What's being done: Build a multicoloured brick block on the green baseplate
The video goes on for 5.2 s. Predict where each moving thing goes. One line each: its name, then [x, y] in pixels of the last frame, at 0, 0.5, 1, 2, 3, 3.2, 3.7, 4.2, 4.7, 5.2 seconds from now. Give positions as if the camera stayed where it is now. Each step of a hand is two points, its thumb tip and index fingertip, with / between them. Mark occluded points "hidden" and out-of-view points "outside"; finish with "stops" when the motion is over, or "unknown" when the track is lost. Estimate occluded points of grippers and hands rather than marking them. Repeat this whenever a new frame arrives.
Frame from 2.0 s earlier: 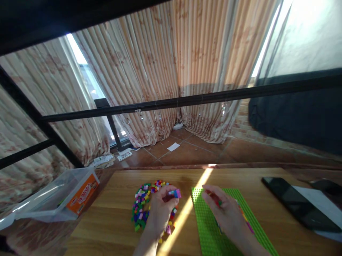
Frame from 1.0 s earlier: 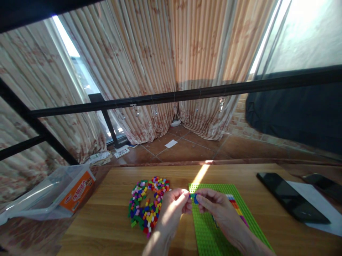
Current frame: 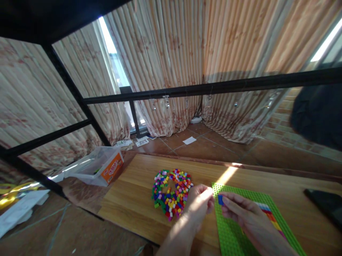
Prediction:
blue brick: [220, 200] [221, 202] [214, 199] [202, 194] hidden hidden [198, 197] stops
magenta brick: hidden hidden [222, 196] [221, 203] [230, 197] [248, 193] [253, 195] [257, 195] [262, 198] [262, 195]
left hand: [212, 190]/[212, 196] [171, 182]/[175, 185] [217, 197]/[215, 203] [205, 196]/[206, 198] unknown
right hand: [224, 200]/[220, 198] [223, 203]/[221, 201] [218, 198]/[214, 196] [209, 208]/[206, 207] [224, 201]/[218, 199] [246, 197]/[238, 192] [246, 199]/[238, 199] [243, 195]/[237, 199] [243, 196]/[236, 199] [247, 194]/[238, 196]

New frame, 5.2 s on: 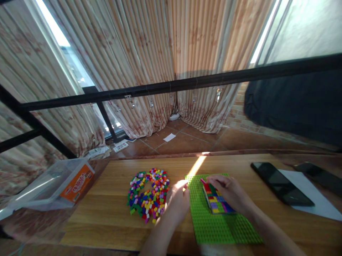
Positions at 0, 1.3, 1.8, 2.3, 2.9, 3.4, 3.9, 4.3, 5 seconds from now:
magenta brick: [205, 181] [205, 180] [207, 183] [206, 184] [207, 184] [197, 178] stops
green baseplate with multicoloured brick block: [219, 206] [219, 206] [219, 206] [219, 206] [219, 206] [221, 207] [209, 196] [206, 196] [204, 196]
left hand: [187, 190]/[192, 185] [205, 181]/[210, 180] [204, 182]/[208, 178] [205, 183]/[204, 180] [205, 184]/[206, 182] [190, 177]/[194, 174] unknown
right hand: [211, 179]/[205, 183] [214, 178]/[207, 178] [210, 181]/[205, 183] [210, 182]/[205, 185] [210, 184]/[206, 187] [223, 207]/[214, 180] [212, 202]/[203, 177] [208, 201]/[203, 176] [211, 187]/[209, 178]

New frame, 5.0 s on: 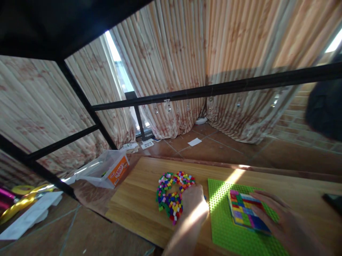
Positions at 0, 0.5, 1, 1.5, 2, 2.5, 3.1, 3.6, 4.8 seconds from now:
orange brick: hidden hidden [221, 191] [249, 198] [237, 194] [233, 192] stops
left hand: [200, 198]/[202, 195] [181, 187]/[184, 186] [216, 193]/[218, 193] [240, 205]/[248, 205] [225, 196]/[231, 187] [226, 198]/[232, 194] [229, 203]/[227, 190] [230, 207]/[225, 189] [180, 193]/[184, 190]
right hand: [254, 208]/[249, 196] [256, 206]/[250, 197] [256, 198]/[248, 195] [246, 203]/[241, 201] [239, 196]/[234, 192] [236, 196]/[233, 190] [235, 190]/[232, 191] [234, 190]/[231, 192] [253, 194]/[250, 196]

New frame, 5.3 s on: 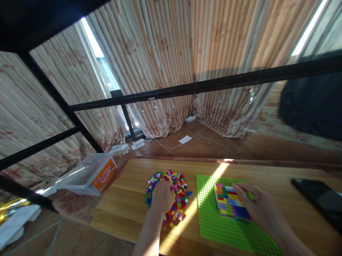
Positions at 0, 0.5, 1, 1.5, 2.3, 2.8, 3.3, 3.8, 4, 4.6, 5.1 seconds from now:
magenta brick: hidden [197, 187] [222, 192] [232, 201] [224, 190] stops
left hand: [171, 191]/[174, 190] [196, 186]/[200, 191] [222, 193]/[222, 200] [231, 208]/[233, 211] [210, 192]/[213, 189] [216, 196]/[219, 189] [218, 198]/[218, 187] [218, 199]/[221, 191] [221, 200]/[222, 192] [219, 193]/[220, 196] [193, 187]/[196, 184]
right hand: [235, 187]/[232, 189] [230, 189]/[224, 185] [224, 196]/[217, 190] [233, 204]/[229, 201] [225, 193]/[221, 185] [227, 193]/[224, 186] [229, 190]/[224, 191] [228, 187]/[225, 185] [225, 186]/[222, 185] [222, 185]/[220, 186] [236, 183]/[230, 183]

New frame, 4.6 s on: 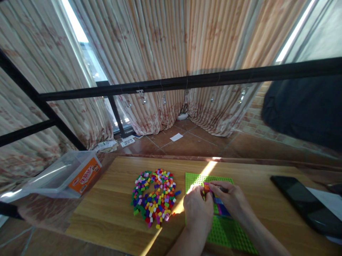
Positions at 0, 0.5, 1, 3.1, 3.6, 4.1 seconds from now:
left hand: [207, 192]/[208, 196] [181, 187]/[185, 184] [163, 188]/[169, 187] [130, 203]/[136, 200] [141, 205]/[143, 201] [155, 209]/[160, 206]
right hand: [210, 185]/[208, 185] [223, 182]/[217, 182] [223, 184]/[219, 186] unknown

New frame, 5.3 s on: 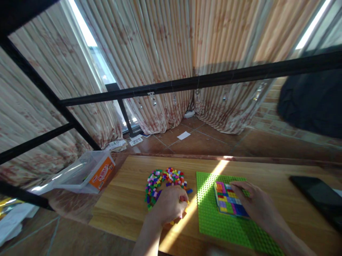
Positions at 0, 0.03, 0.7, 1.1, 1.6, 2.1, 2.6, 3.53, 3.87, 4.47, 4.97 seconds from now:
blue brick: [189, 191] [189, 191] [189, 191] [189, 191] [190, 191] [210, 190] [220, 192] stops
left hand: [184, 204]/[187, 205] [185, 204]/[188, 206] [175, 201]/[180, 202] [177, 196]/[183, 198] [189, 192]/[190, 195] [207, 191]/[213, 190] [214, 195]/[220, 184] [216, 192]/[220, 185] [213, 191]/[217, 188] [213, 191]/[215, 191] [206, 183]/[203, 176]
right hand: [233, 186]/[230, 186] [233, 186]/[229, 186] [233, 186]/[229, 187] [233, 186]/[229, 187] [233, 186]/[229, 186] [233, 186]/[229, 187] [234, 186]/[228, 187] [225, 188]/[225, 184] [226, 188]/[225, 184] [224, 189]/[224, 184] [240, 179]/[231, 184]

